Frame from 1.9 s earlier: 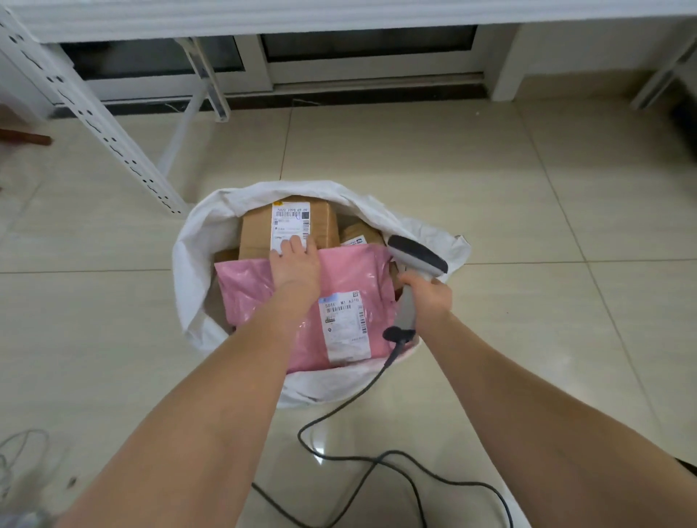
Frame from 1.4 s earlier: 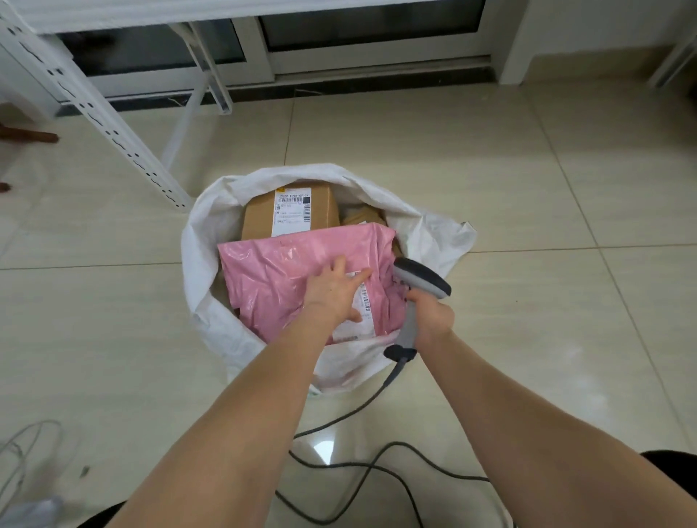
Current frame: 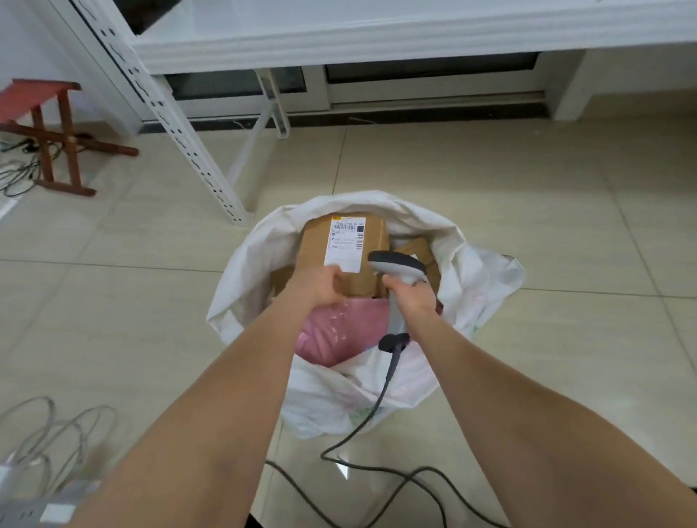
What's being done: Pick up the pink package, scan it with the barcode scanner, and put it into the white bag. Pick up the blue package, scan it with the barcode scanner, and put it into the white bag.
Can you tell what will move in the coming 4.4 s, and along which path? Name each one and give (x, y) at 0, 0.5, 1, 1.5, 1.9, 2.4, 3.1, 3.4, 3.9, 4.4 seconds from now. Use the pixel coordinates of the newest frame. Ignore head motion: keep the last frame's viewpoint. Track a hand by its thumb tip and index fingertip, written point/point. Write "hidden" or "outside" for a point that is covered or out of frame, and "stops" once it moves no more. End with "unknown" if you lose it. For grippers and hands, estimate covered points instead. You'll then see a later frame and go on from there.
corded barcode scanner: (397, 288) (434, 275) (480, 250) hidden hidden hidden hidden hidden hidden hidden
left hand: (343, 300)/(341, 286) (344, 271)/(346, 262) (389, 219)/(392, 221) unknown
right hand: (383, 276)/(398, 285) (423, 262)/(430, 275) (454, 231)/(460, 243) unknown

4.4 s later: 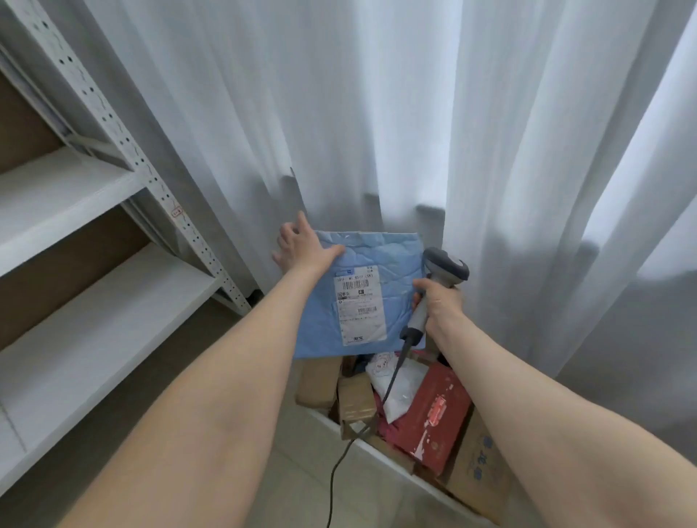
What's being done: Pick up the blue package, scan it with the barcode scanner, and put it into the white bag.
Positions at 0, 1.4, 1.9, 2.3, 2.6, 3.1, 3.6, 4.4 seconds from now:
corded barcode scanner: (431, 291) (351, 277) (327, 274) (316, 269) (304, 259) (294, 254) (277, 262) (231, 344)
blue plastic package: (357, 294) (298, 249) (286, 247) (281, 245) (285, 240) (280, 241) (265, 247) (214, 301)
left hand: (338, 246)/(300, 213) (260, 259)/(249, 260) (244, 257)/(235, 258) (238, 255)/(229, 256) (240, 250)/(231, 254) (234, 252)/(225, 254) (216, 260)/(208, 262) (156, 337)/(144, 338)
right hand: (412, 285)/(421, 282) (330, 278)/(332, 275) (305, 274)/(307, 273) (295, 270)/(297, 268) (281, 259)/(286, 259) (273, 254)/(275, 254) (255, 264)/(258, 263) (197, 351)/(205, 349)

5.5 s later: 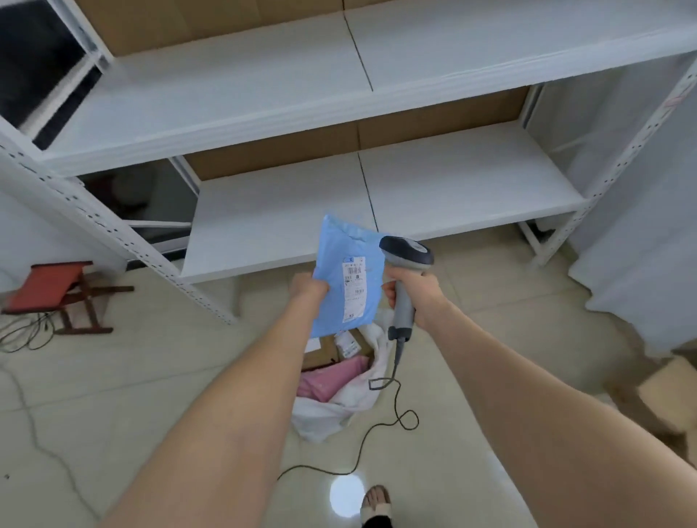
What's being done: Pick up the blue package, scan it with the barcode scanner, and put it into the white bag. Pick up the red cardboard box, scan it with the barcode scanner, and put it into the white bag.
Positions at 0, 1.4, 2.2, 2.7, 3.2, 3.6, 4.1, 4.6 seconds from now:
corded barcode scanner: (405, 281) (383, 334) (606, 330) outside outside outside outside outside
blue plastic package: (348, 277) (337, 345) hidden hidden hidden hidden hidden hidden
left hand: (326, 288)/(324, 283) (331, 341)/(311, 337) (542, 284)/(542, 274) outside outside outside outside outside
right hand: (385, 274)/(389, 279) (373, 329)/(375, 331) (586, 310)/(590, 319) outside outside outside outside outside

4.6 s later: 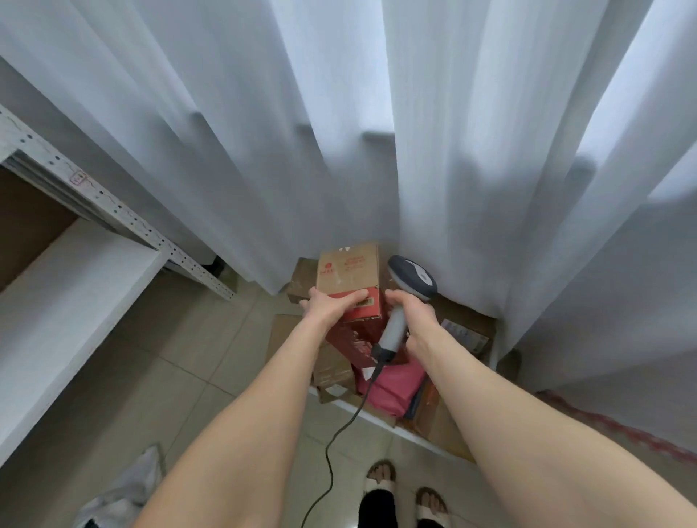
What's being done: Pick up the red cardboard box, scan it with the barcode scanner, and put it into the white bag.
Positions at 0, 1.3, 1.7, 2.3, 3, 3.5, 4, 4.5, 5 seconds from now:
corded barcode scanner: (402, 303) (402, 341) (408, 339) (428, 348) (406, 312) (403, 353) (387, 359) (396, 324) (326, 263)
red and brown cardboard box: (354, 299) (374, 334) (382, 335) (392, 338) (356, 329) (364, 339) (364, 336) (356, 314) (283, 271)
left hand: (367, 290)/(320, 290) (367, 345)/(368, 326) (364, 349)/(357, 337) (395, 294)/(383, 290) (319, 306)/(305, 309) (334, 320)/(329, 315) (356, 318)/(341, 311) (336, 312)/(325, 306) (259, 288)/(256, 283)
right hand: (381, 295)/(386, 299) (384, 332)/(396, 337) (389, 327)/(405, 330) (417, 328)/(430, 343) (394, 294)/(406, 306) (387, 338)/(399, 348) (380, 342)/(378, 345) (378, 307)/(389, 315) (300, 251)/(311, 258)

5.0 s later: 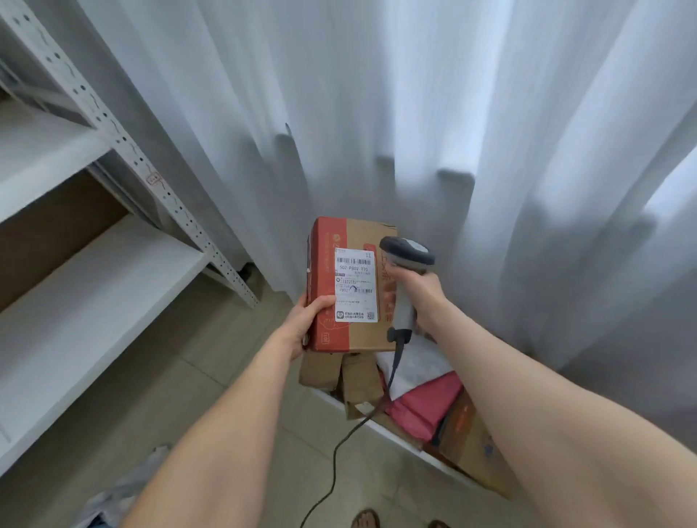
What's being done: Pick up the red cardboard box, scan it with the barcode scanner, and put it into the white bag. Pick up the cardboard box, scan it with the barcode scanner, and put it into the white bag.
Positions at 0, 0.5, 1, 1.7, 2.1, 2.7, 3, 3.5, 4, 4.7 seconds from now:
corded barcode scanner: (405, 281) (349, 260) (323, 264) (291, 282) (150, 420) outside outside outside outside outside
red and brown cardboard box: (352, 284) (292, 259) (269, 251) (245, 277) (100, 424) outside outside outside outside outside
white woven bag: (120, 495) (120, 495) (120, 495) (120, 495) (120, 495) (120, 495) (120, 495) (120, 495) (191, 523) outside
left hand: (337, 297)/(326, 292) (268, 274)/(264, 275) (238, 262)/(239, 264) (206, 293)/(211, 295) (38, 479)/(50, 463) outside outside outside outside outside
right hand: (384, 268)/(390, 275) (319, 258)/(326, 263) (292, 264)/(297, 270) (257, 280)/(270, 276) (115, 433)/(126, 421) outside outside outside outside outside

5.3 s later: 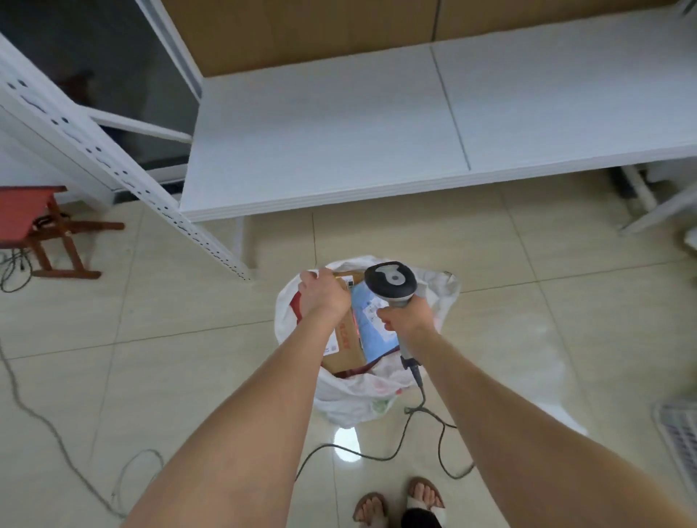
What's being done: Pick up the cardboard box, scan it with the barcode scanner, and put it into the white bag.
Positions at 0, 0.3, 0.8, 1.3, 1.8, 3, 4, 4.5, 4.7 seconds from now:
corded barcode scanner: (396, 302) (544, 286) hidden hidden outside outside hidden hidden hidden
left hand: (338, 287)/(327, 271) (426, 238)/(413, 218) outside unknown
right hand: (383, 314)/(388, 313) (508, 291)/(522, 297) outside unknown

